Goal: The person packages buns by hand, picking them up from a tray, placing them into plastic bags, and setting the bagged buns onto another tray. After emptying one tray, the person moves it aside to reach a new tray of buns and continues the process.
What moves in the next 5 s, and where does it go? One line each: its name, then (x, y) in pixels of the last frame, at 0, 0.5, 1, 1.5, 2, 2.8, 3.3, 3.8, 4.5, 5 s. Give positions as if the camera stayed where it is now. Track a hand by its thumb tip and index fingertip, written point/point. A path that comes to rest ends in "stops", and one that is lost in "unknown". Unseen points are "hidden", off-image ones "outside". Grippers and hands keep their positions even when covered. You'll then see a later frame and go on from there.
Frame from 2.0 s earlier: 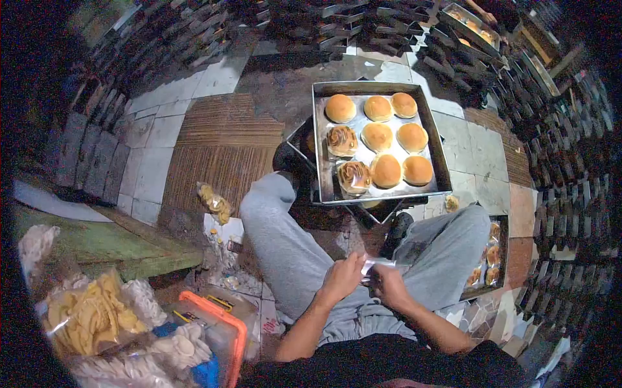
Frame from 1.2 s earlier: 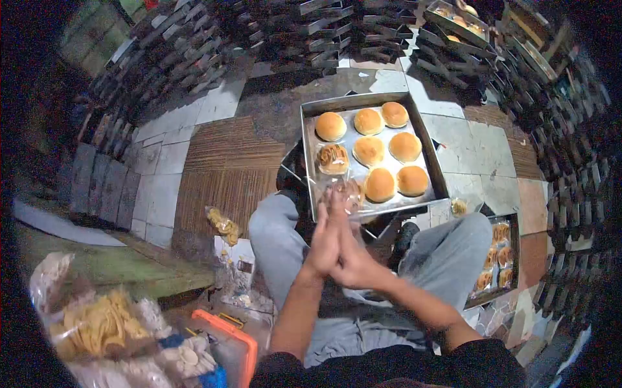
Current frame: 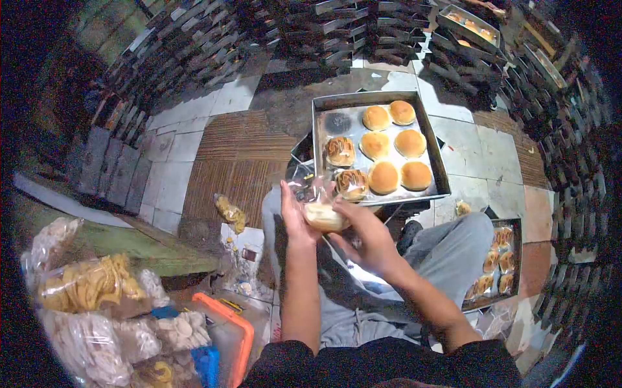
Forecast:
round golden bun: (326, 215) (318, 190) (307, 188) (277, 197) (295, 233) (312, 238) (312, 237) (342, 118) stops
clear printed plastic bag: (317, 197) (325, 192) (310, 191) (279, 196) (299, 233) (315, 239) (312, 237) (342, 118) stops
clear printed plastic bag: hidden hidden hidden hidden hidden hidden hidden hidden (378, 227) (305, 179)
left hand: (280, 182)/(305, 175) (296, 195)/(317, 184) (274, 198)/(299, 178) (245, 215)/(272, 189) (265, 243)/(292, 238) (270, 210)/(264, 215) (295, 256)/(286, 244) (353, 276)/(353, 269) (366, 221)/(369, 206) (299, 177)/(305, 173)
right hand: (337, 239)/(338, 207) (323, 232)/(315, 208) (312, 263)/(316, 260) (313, 270)/(316, 261) (305, 244)/(303, 233) (304, 202)/(307, 204) (322, 218)/(315, 220) (363, 118)/(378, 106) (376, 247)/(378, 223) (332, 231)/(327, 200)

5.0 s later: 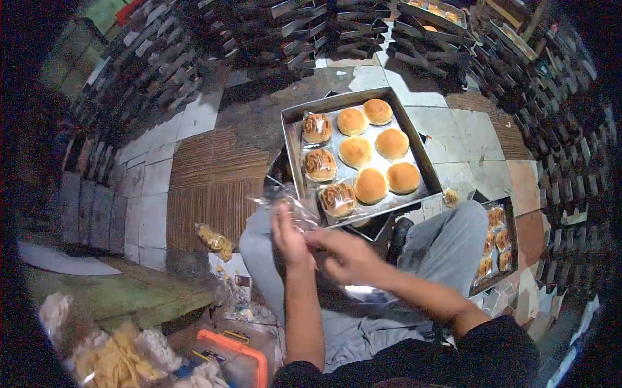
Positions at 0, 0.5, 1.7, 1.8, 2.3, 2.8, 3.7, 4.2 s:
round golden bun: (392, 144) (397, 148) (299, 214) (310, 211) (294, 271) (285, 291) (282, 275) (386, 171)
clear printed plastic bag: (290, 209) (300, 203) (300, 213) (310, 211) (294, 271) (285, 291) (282, 275) (387, 173)
left hand: (282, 208)/(287, 200) (278, 207)/(294, 189) (276, 225)/(299, 201) (276, 226)/(299, 201) (275, 282)/(279, 277) (256, 282)/(252, 277) (268, 295)/(267, 300) (364, 284)/(362, 274)
right hand: (329, 260)/(318, 229) (388, 138)/(391, 133) (320, 265)/(314, 251) (317, 273)/(318, 265) (311, 262)/(310, 254) (310, 292)/(300, 287) (303, 261)/(305, 272) (393, 162)/(394, 158)

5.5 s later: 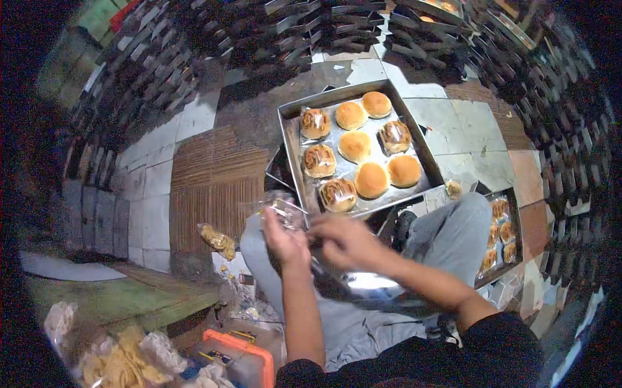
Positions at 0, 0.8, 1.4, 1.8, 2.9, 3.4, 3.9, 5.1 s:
round golden bun: (355, 145) (418, 167) (312, 210) (280, 213) (286, 253) (318, 235) (359, 141) (359, 141)
clear printed plastic bag: (285, 213) (281, 213) (315, 205) (285, 211) (288, 250) (318, 234) (359, 141) (359, 141)
clear printed plastic bag: hidden hidden hidden hidden hidden hidden (360, 275) (280, 213)
left hand: (262, 212)/(278, 202) (260, 218)/(271, 206) (284, 229)/(302, 206) (247, 230)/(272, 204) (253, 270)/(250, 277) (333, 275)/(321, 263) (360, 292)/(358, 281) (262, 210)/(271, 200)
right hand: (330, 245)/(314, 225) (448, 172)/(425, 164) (321, 264)/(314, 248) (327, 263)/(325, 251) (302, 228)/(308, 232) (329, 236)/(328, 220) (367, 283)/(371, 276) (395, 178)/(406, 171)

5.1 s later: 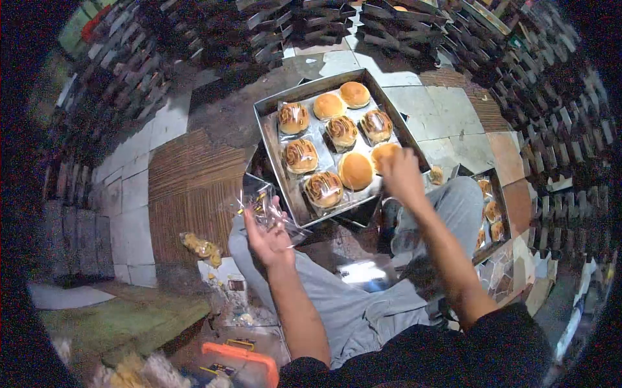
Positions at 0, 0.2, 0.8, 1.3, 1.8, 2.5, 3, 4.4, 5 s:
round golden bun: (385, 156) (386, 157) (433, 186) (290, 231) (272, 229) (302, 271) (274, 261) (399, 161) (399, 161)
clear printed plastic bag: (266, 213) (279, 206) (296, 215) (287, 227) (274, 230) (302, 268) (274, 260) (399, 161) (399, 161)
clear printed plastic bag: hidden hidden hidden hidden hidden hidden hidden (378, 263) (340, 217)
left hand: (247, 212)/(256, 200) (262, 210)/(274, 195) (276, 221)/(294, 203) (258, 251)/(273, 219) (235, 239)/(266, 213) (272, 288)/(268, 285) (254, 284)/(252, 293) (372, 261)/(366, 260) (325, 224)/(319, 207)
right hand: (381, 166)/(391, 159) (397, 137)/(396, 152) (465, 197)/(434, 179) (316, 270)/(296, 251) (343, 281)/(338, 273) (323, 253)/(325, 243) (302, 237)/(306, 243) (389, 260)/(385, 252) (336, 276)/(331, 228)

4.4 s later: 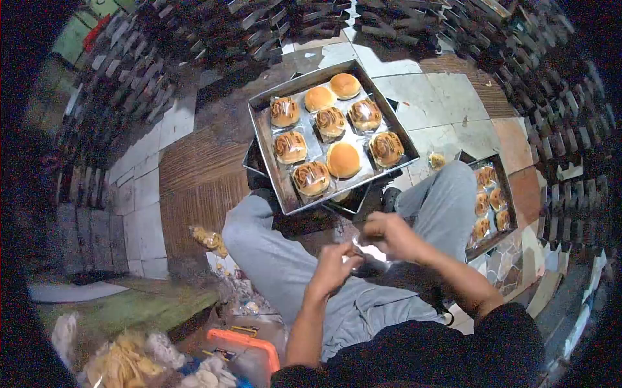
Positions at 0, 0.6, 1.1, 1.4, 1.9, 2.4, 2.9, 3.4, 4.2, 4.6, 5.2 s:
round golden bun: (343, 160) (343, 160) (344, 161) (376, 143) (298, 230) (274, 202) (272, 247) (291, 253) (308, 215) (350, 160) (350, 160)
clear printed plastic bag: (362, 248) (312, 199) (259, 196) (262, 202) (272, 201) (278, 203) (274, 245) (293, 252) (308, 214) (350, 160) (350, 160)
left hand: (357, 246)/(352, 246) (300, 208)/(297, 193) (231, 205)/(240, 189) (238, 211)/(246, 195) (253, 213)/(272, 193) (239, 210)/(260, 187) (257, 263)/(245, 254) (250, 264)/(245, 267) (328, 255)/(309, 237) (341, 251)/(339, 246) (353, 241)/(348, 241)
right hand: (370, 245)/(366, 237) (311, 257)/(302, 211) (334, 143)/(349, 146) (388, 141)/(386, 131) (320, 263)/(293, 249) (338, 299)/(335, 296) (284, 234)/(281, 228) (298, 231)/(298, 228) (314, 215)/(314, 200) (358, 244)/(361, 240) (385, 245)/(379, 232)

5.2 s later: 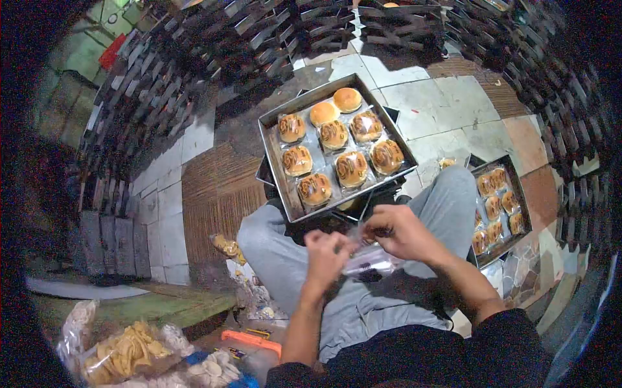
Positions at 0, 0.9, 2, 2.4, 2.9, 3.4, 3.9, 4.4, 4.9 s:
round golden bun: (324, 113) (317, 118) (285, 232) (285, 207) (279, 257) (281, 261) (273, 261) (317, 129) (313, 111)
clear printed plastic bag: (358, 244) (236, 198) (263, 212) (275, 210) (279, 257) (280, 262) (273, 261) (316, 129) (313, 111)
left hand: (351, 246)/(346, 246) (224, 208)/(232, 192) (246, 224)/(266, 200) (261, 215)/(278, 195) (275, 275)/(276, 273) (257, 267)/(255, 271) (261, 279)/(263, 282) (345, 272)/(345, 265) (357, 267)/(354, 257)
right hand: (376, 249)/(370, 236) (308, 118)/(309, 114) (310, 259)/(286, 244) (293, 265)/(297, 261) (287, 242)/(286, 241) (297, 236)/(300, 235) (288, 244)/(293, 255) (329, 117)/(343, 124) (364, 260)/(356, 252)

